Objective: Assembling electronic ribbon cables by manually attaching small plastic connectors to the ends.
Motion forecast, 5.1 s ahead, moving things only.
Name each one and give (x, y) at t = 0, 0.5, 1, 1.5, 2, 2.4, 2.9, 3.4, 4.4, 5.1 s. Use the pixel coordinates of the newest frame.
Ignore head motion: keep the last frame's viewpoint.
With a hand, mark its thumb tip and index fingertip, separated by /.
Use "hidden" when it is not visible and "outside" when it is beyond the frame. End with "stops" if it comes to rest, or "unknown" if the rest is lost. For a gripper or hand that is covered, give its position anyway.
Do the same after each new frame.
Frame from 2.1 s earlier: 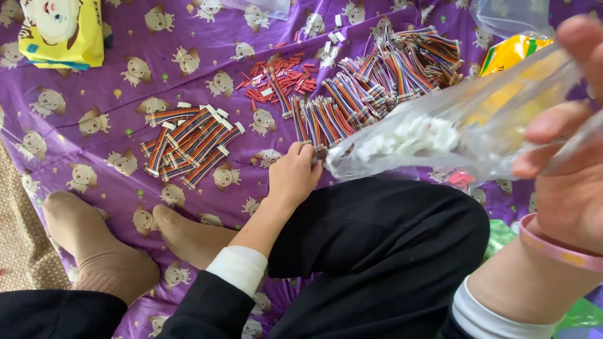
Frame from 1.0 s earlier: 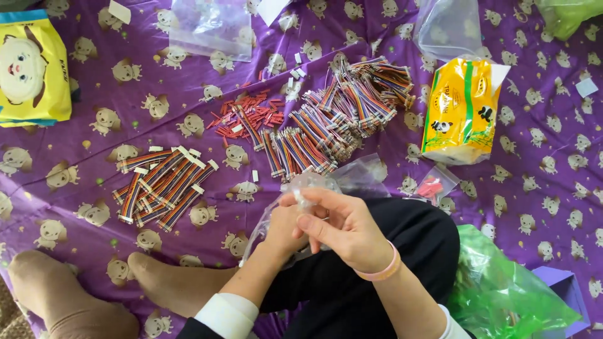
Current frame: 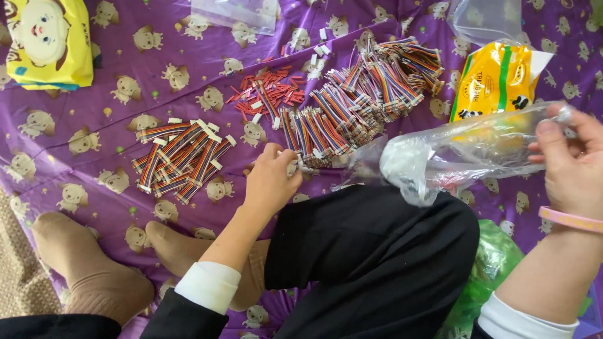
clear plastic bag of white connectors: (462, 153) (437, 166) stops
large handful of white connectors: (287, 168) (269, 187) stops
rainbow ribbon cable: (269, 104) (269, 104) (269, 104) (269, 104) (248, 124) (253, 135) (237, 148) (235, 147) (253, 189) (253, 189)
left hand: (297, 175)/(295, 158) (262, 133)/(253, 123) (257, 145)/(256, 143) (244, 125)/(241, 125) (267, 140)/(262, 144) (272, 142)/(272, 146) (274, 157)/(280, 156) (264, 148)/(276, 142) (286, 171)/(292, 177) (287, 176)/(291, 180)
right hand: (545, 130)/(556, 114) (317, 173)/(318, 159) (311, 170)/(307, 161) (311, 170)/(309, 159) (307, 171)/(315, 163) (296, 147)/(283, 154) (278, 172)/(277, 172) (278, 170)/(279, 171) (287, 153)/(282, 161) (278, 160)/(278, 165)

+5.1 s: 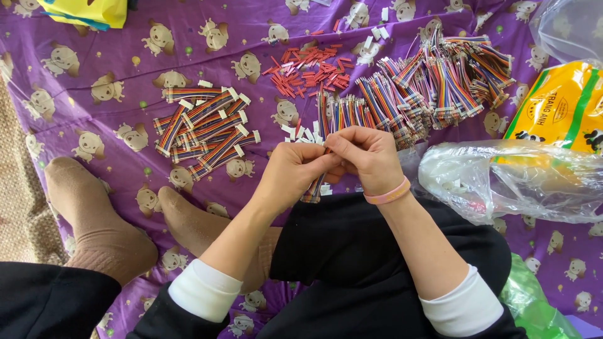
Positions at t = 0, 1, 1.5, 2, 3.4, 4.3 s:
rainbow ribbon cable: (318, 175) (325, 169) (317, 162) (317, 158) (282, 176) (280, 177)
small white plastic connector: hidden hidden (355, 149) (349, 150) (325, 158) (322, 163)
left hand: (339, 158)/(341, 163) (331, 142)/(345, 147) (329, 148)/(334, 146) (329, 148)/(335, 148) (311, 169)/(314, 175) (309, 172)/(313, 183)
right hand: (332, 138)/(330, 144) (338, 127)/(339, 136) (349, 125)/(332, 120) (348, 135)/(335, 123) (334, 162)/(325, 148) (332, 167)/(323, 155)

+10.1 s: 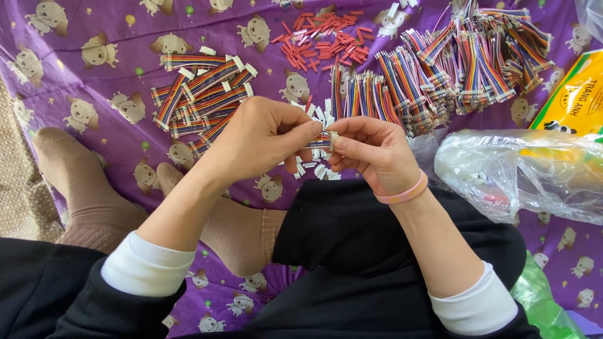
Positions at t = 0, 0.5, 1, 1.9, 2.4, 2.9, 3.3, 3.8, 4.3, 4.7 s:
rainbow ribbon cable: (306, 144) (316, 141) (310, 143) (305, 139) (186, 125) stops
small white plastic connector: (334, 141) (337, 137) (329, 140) (320, 134) (212, 113) stops
small handful of white connectors: hidden hidden hidden hidden (305, 153) (309, 148) (335, 139) (368, 132) (489, 107) hidden
rainbow ribbon cable: hidden hidden hidden hidden hidden hidden hidden hidden (448, 51) (416, 67)
left hand: (311, 130)/(317, 151) (311, 142)/(318, 156) (308, 140)/(308, 163) (305, 137)/(300, 140) (299, 173)/(292, 125) (300, 158)/(302, 138) (317, 149)/(324, 129) (355, 130)/(350, 127) (436, 89)/(425, 80) (396, 94)/(384, 71)
right hand: (340, 140)/(336, 128) (342, 139)/(337, 127) (330, 144)/(329, 132) (326, 136)/(322, 121) (317, 175)/(316, 136) (321, 150)/(315, 139) (343, 121)/(327, 118) (380, 93)/(365, 106) (528, 67)/(492, 78) (405, 93)/(398, 98)

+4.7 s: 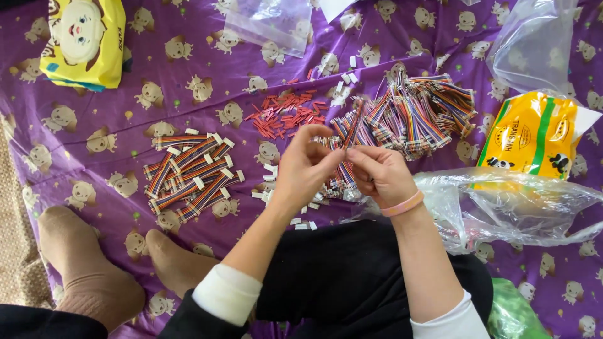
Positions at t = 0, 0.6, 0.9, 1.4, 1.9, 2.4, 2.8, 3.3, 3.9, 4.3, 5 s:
rainbow ribbon cable: (353, 130) (297, 149) (293, 151) (292, 161) (289, 163) (277, 177) (293, 212) (289, 212) (290, 193) (280, 186) (275, 191)
left hand: (339, 152)/(331, 135) (299, 174)/(310, 163) (298, 174)/(308, 170) (285, 164)/(302, 164) (299, 177)/(308, 174) (270, 153)/(282, 148) (304, 189)/(313, 192) (302, 191)/(312, 195) (299, 185)/(305, 189) (284, 183)/(292, 182) (282, 189)/(292, 191)
right hand: (351, 149)/(347, 153) (303, 182)/(298, 181) (303, 183)/(299, 185) (301, 186)/(301, 189) (300, 192)/(299, 196) (293, 200)/(291, 199) (308, 173)/(303, 174) (310, 172)/(305, 177) (307, 168)/(302, 171) (316, 177)/(301, 166) (302, 189)/(295, 177)

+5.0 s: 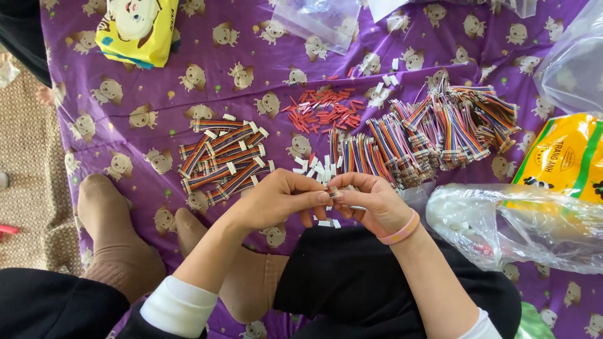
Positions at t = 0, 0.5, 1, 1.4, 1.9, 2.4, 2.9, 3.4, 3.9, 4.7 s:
small handful of white connectors: (358, 203) (351, 198) (348, 198) (341, 192) (340, 199) (337, 201) (336, 202) (335, 198) (332, 189) (331, 189)
rainbow ribbon cable: (316, 196) (308, 193) (301, 193) (287, 188) (285, 196) (282, 201) (271, 204) (281, 200) (292, 193) (292, 185)
small white plastic connector: (335, 193) (331, 182) (325, 182) (317, 177) (314, 188) (310, 189) (309, 191) (307, 188) (307, 187) (307, 181)
left hand: (324, 196)/(332, 199) (320, 197)/(328, 197) (311, 198)/(320, 198) (293, 196)/(303, 195) (285, 206)/(295, 209) (287, 200)/(291, 210) (290, 199)/(293, 210) (287, 201)/(293, 209) (292, 205)/(294, 211) (289, 193)/(295, 200)
right hand: (340, 197)/(334, 184) (336, 191)/(326, 169) (332, 188)/(323, 173) (325, 181)/(315, 170) (320, 186)/(309, 178) (316, 189)/(307, 181) (315, 191)/(306, 182) (313, 190)/(304, 180) (309, 191)/(307, 182) (308, 186)/(308, 177)

